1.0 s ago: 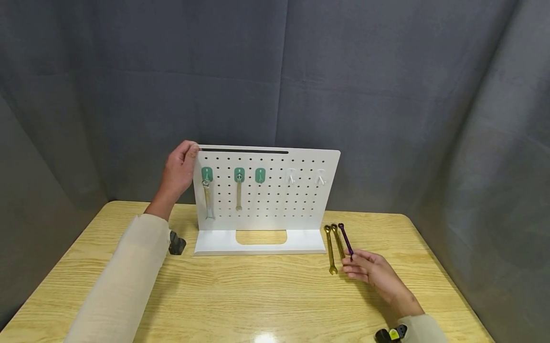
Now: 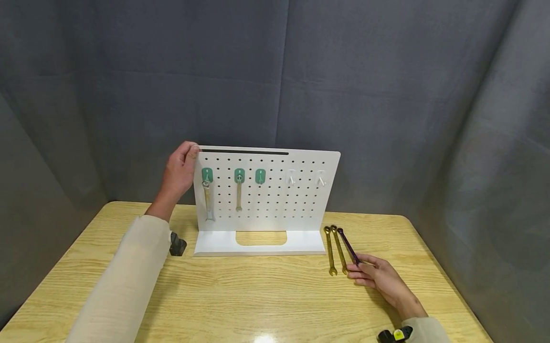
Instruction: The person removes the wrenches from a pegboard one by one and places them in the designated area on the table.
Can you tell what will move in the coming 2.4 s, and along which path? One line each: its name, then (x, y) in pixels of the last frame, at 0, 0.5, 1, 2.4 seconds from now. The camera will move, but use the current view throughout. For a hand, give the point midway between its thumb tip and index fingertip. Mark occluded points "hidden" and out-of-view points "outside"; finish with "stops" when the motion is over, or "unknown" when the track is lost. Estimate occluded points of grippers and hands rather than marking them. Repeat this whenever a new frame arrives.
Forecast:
right hand: (354, 253) (354, 253) (343, 253) (270, 219)

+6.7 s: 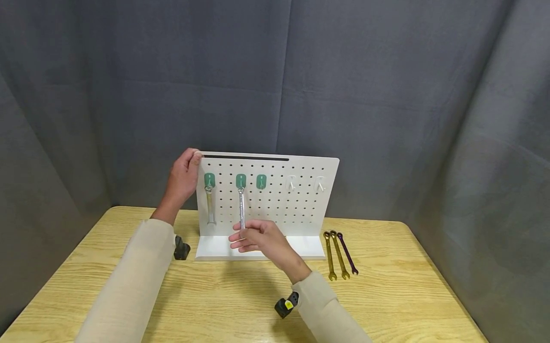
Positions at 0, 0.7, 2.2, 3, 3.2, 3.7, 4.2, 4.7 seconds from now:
small silver wrench: (242, 212) (242, 208) (290, 226) (338, 240) (345, 243) (355, 245) (360, 252) (358, 252)
right hand: (240, 228) (239, 223) (285, 238) (333, 249) (340, 250) (354, 250) (360, 252) (359, 256)

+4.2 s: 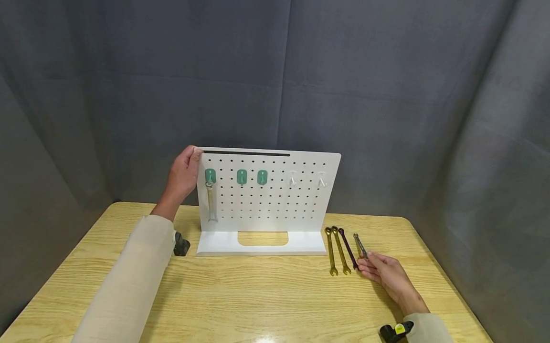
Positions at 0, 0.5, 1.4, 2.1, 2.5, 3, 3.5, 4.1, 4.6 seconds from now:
right hand: (361, 248) (360, 252) (356, 249) (339, 245) (324, 242) (299, 238) (272, 236) (248, 222) (228, 215)

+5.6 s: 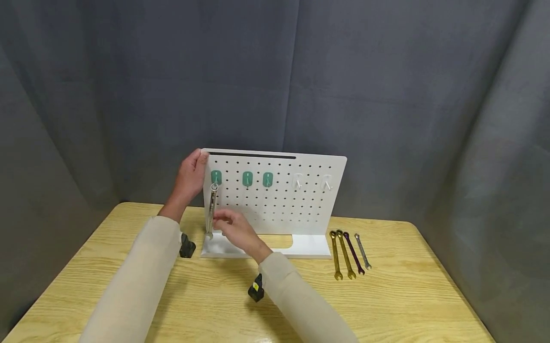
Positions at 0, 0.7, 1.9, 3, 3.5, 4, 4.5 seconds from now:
large silver wrench: (211, 211) (212, 218) (216, 216) (228, 212) (256, 213) (292, 225) (323, 235)
left hand: (213, 158) (211, 160) (211, 160) (212, 160) (213, 160) (212, 164) (206, 190)
right hand: (218, 216) (213, 234) (216, 238) (230, 233) (256, 232) (290, 242) (323, 248)

